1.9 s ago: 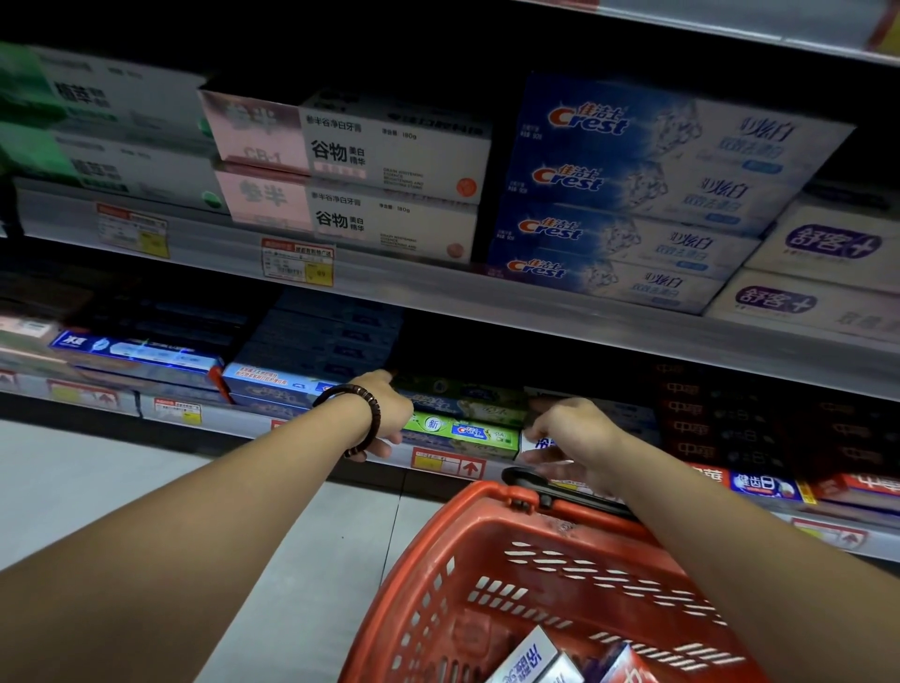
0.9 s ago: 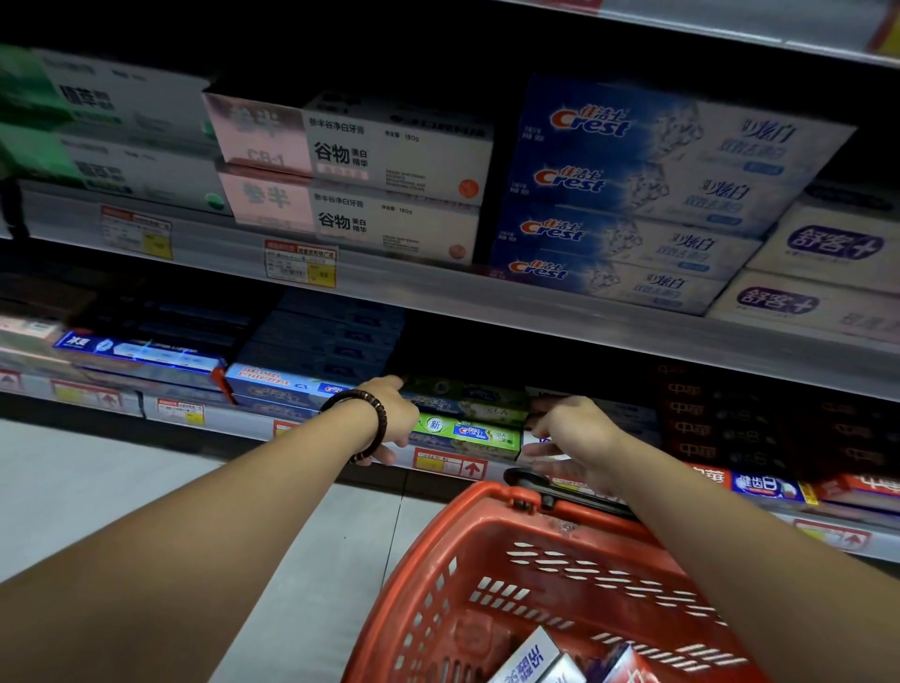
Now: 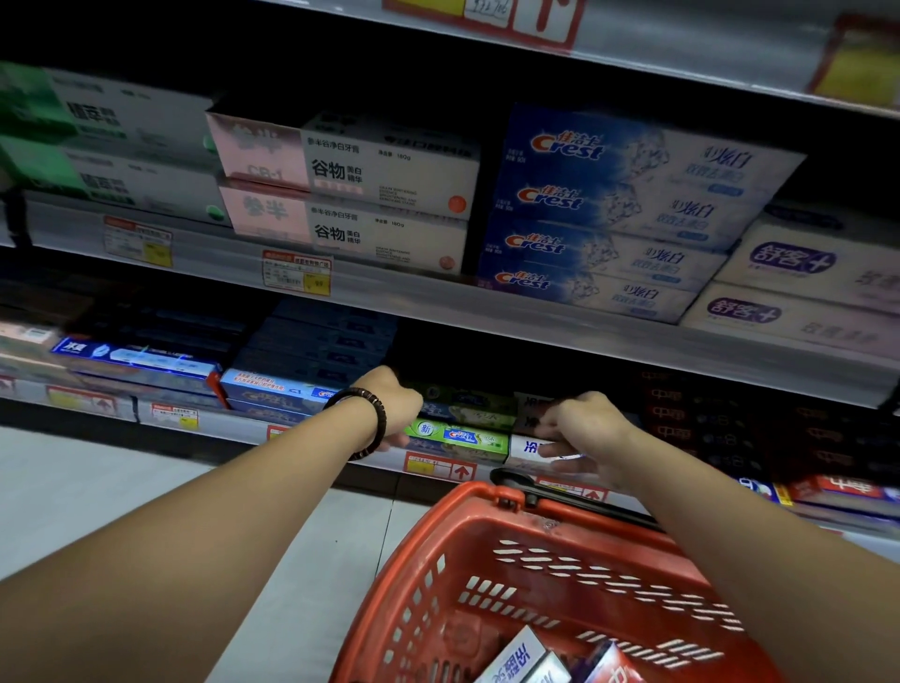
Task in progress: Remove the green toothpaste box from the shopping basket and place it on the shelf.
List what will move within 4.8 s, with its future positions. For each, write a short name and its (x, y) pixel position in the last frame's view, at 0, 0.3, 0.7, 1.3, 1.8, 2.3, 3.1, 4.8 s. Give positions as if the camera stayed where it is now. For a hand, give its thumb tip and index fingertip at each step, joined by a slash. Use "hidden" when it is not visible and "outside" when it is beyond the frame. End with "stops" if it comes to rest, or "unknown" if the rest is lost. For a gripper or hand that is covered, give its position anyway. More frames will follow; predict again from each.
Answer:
left hand: (408, 403)/(399, 393) (420, 409)/(426, 418) (448, 430)/(454, 444) (543, 529)/(544, 552) outside outside outside outside
right hand: (551, 420)/(543, 421) (561, 419)/(549, 426) (589, 436)/(577, 450) (725, 520)/(700, 523) outside outside outside outside

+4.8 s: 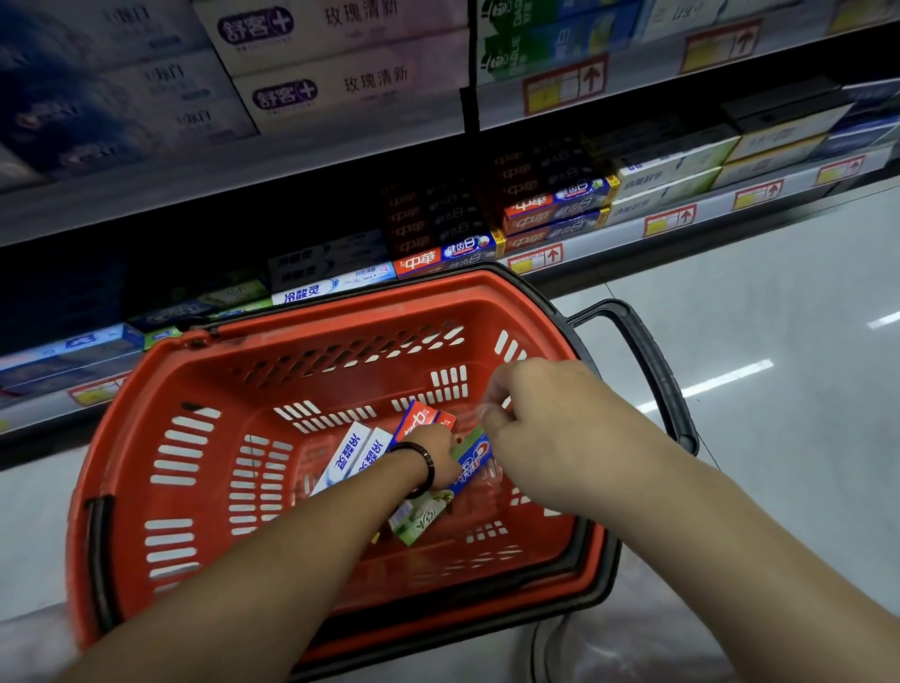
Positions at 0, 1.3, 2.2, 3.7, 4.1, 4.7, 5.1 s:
green and blue Crest toothpaste box: (444, 489) (362, 438) (241, 358) (195, 294) (182, 266) (122, 248) (83, 245)
left hand: (458, 469)/(449, 463) (344, 418)/(343, 402) (196, 349)/(221, 343) outside/(40, 317) outside outside outside
right hand: (480, 405)/(486, 411) (416, 423)/(409, 436) (345, 418)/(343, 410) (344, 248)/(352, 263) (342, 262)/(349, 254) (305, 232)/(302, 230) (230, 225)/(224, 201)

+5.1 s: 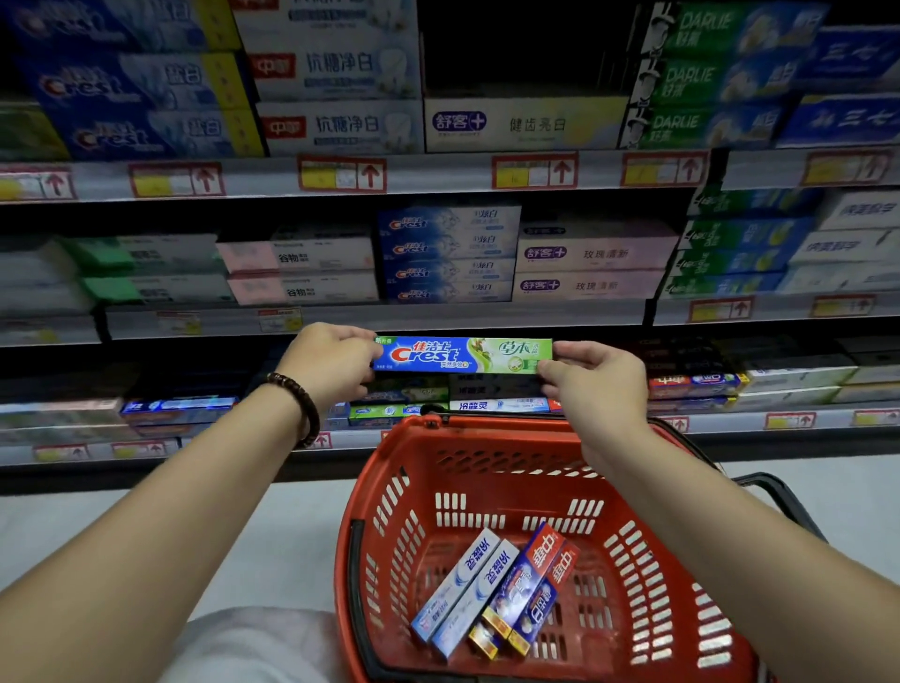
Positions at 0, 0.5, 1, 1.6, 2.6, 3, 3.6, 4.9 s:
green and blue Crest toothpaste box: (461, 355) (416, 358) (405, 372) (398, 389) (394, 394) (393, 394) (414, 402) (414, 402)
left hand: (376, 345)/(380, 338) (346, 365)/(349, 352) (345, 392)/(349, 375) (354, 414)/(344, 393) (365, 410)/(345, 396) (366, 410)/(345, 393) (363, 411)/(351, 399) (433, 398)/(436, 412)
right hand: (539, 362)/(550, 350) (482, 357)/(487, 352) (461, 369)/(461, 369) (441, 377)/(450, 386) (439, 389)/(442, 397) (439, 388)/(442, 396) (451, 389)/(453, 393) (532, 399)/(526, 403)

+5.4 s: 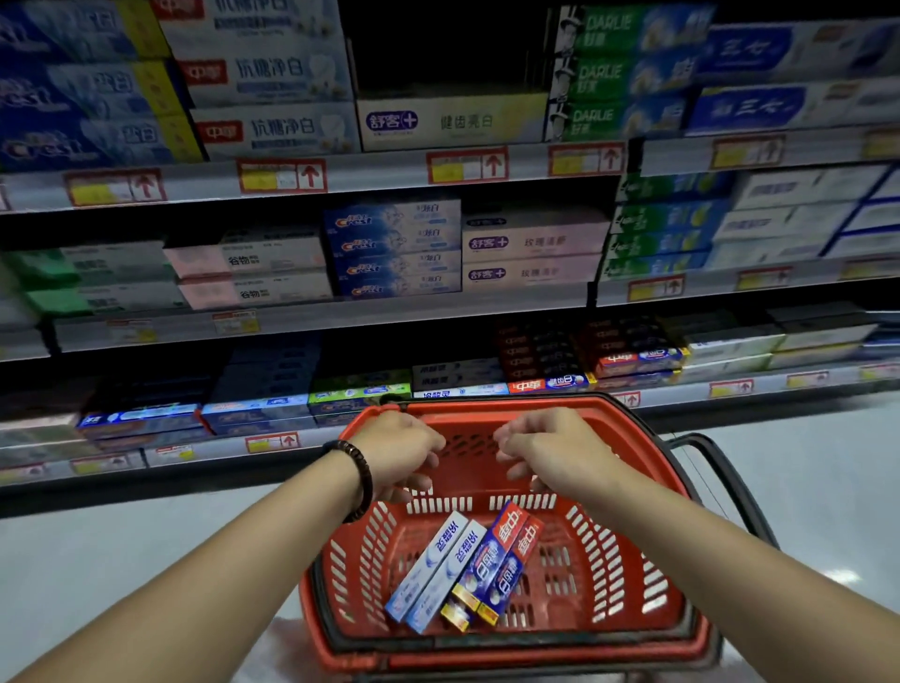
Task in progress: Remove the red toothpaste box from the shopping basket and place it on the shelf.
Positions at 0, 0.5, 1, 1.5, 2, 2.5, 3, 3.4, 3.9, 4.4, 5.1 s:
red and blue Zhonghua toothpaste box: (488, 555) (488, 555) (488, 555) (488, 555) (488, 555) (488, 555) (500, 544) (485, 545) (497, 527) (510, 483) (503, 437)
left hand: (439, 437)/(441, 443) (465, 492)/(463, 501) (488, 504)/(481, 514) (500, 534)/(489, 540) (507, 559)/(488, 537) (513, 563)/(489, 515) (515, 555)/(491, 520) (508, 538)/(484, 512) (518, 516)/(500, 496) (526, 467)/(503, 454) (507, 418)/(473, 407)
right hand: (504, 438)/(498, 441) (547, 493)/(544, 502) (564, 502)/(560, 513) (590, 494)/(586, 510) (589, 505)/(587, 521) (587, 519)/(583, 519) (580, 517)/(578, 520) (580, 513)/(577, 523) (571, 521)/(572, 534) (531, 568)/(546, 537) (516, 496)/(532, 480)

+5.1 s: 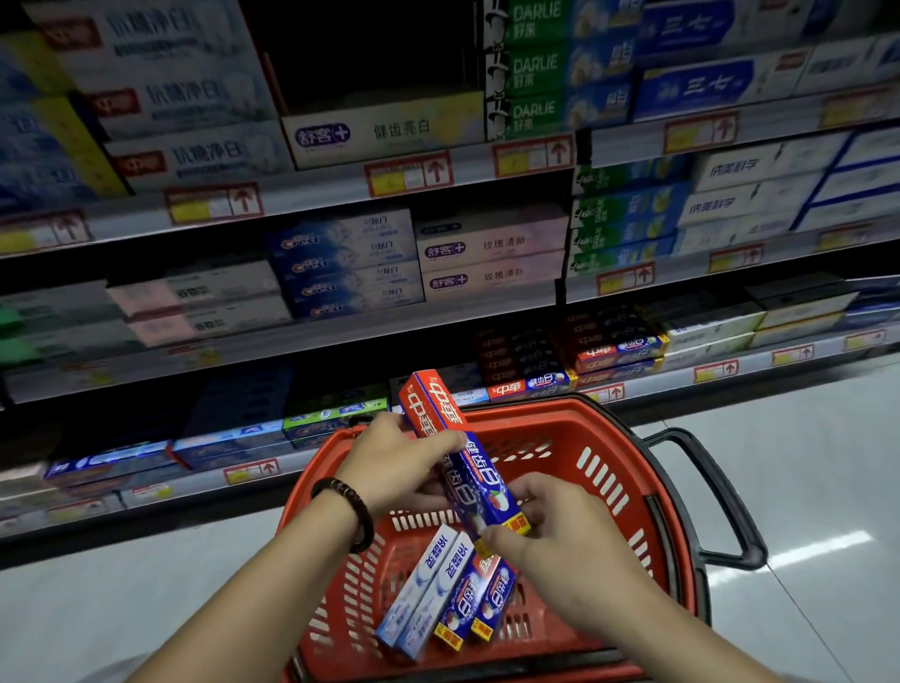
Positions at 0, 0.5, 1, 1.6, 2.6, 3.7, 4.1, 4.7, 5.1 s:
red and blue Zhonghua toothpaste box: (464, 458) (468, 441) (477, 420) (500, 409) (536, 349) (518, 347) (515, 354) stops
left hand: (466, 438)/(434, 428) (404, 392)/(408, 398) (403, 403)/(401, 407) (414, 408)/(418, 417) (496, 361)/(490, 349) (482, 351)/(481, 352) (476, 361)/(474, 361) stops
right hand: (477, 523)/(495, 503) (530, 454)/(520, 442) (568, 431)/(564, 431) (594, 400)/(588, 411) (589, 345)/(598, 337) (569, 341)/(568, 341) (558, 350)/(559, 353) (554, 350)/(555, 358) (552, 352)/(553, 357)

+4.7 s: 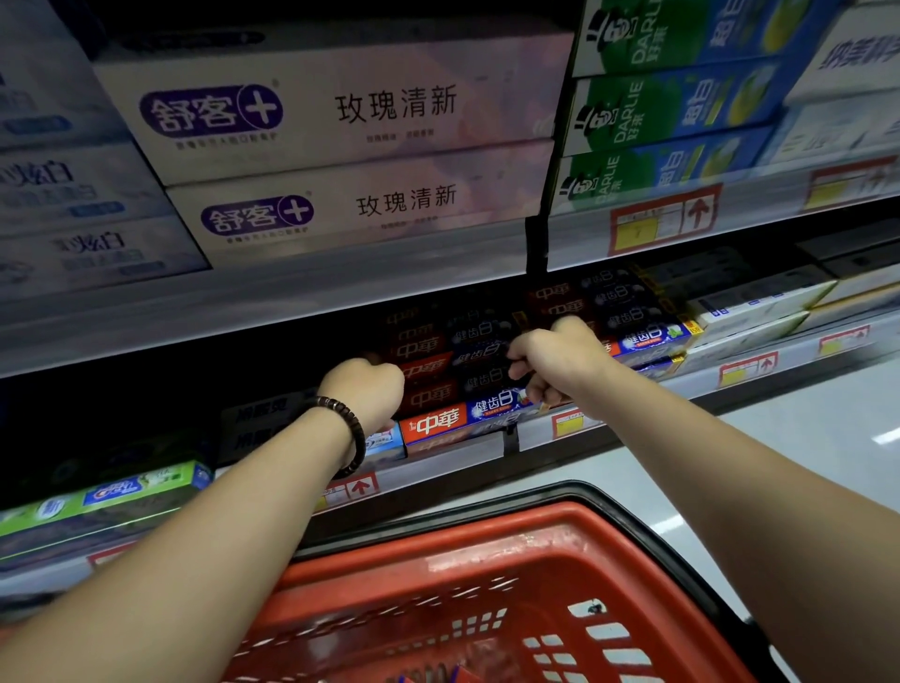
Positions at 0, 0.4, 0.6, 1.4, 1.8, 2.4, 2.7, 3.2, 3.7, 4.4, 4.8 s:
left hand: (387, 378)/(388, 381) (378, 380)/(382, 377) (377, 382)/(387, 383) (378, 366)/(377, 367) (374, 371)/(374, 357) (305, 517)/(310, 465) outside/(187, 657) unknown
right hand: (517, 354)/(519, 365) (514, 357)/(515, 365) (518, 360)/(518, 363) (532, 355)/(531, 333) (547, 363)/(532, 367) (608, 498)/(543, 478) outside unknown

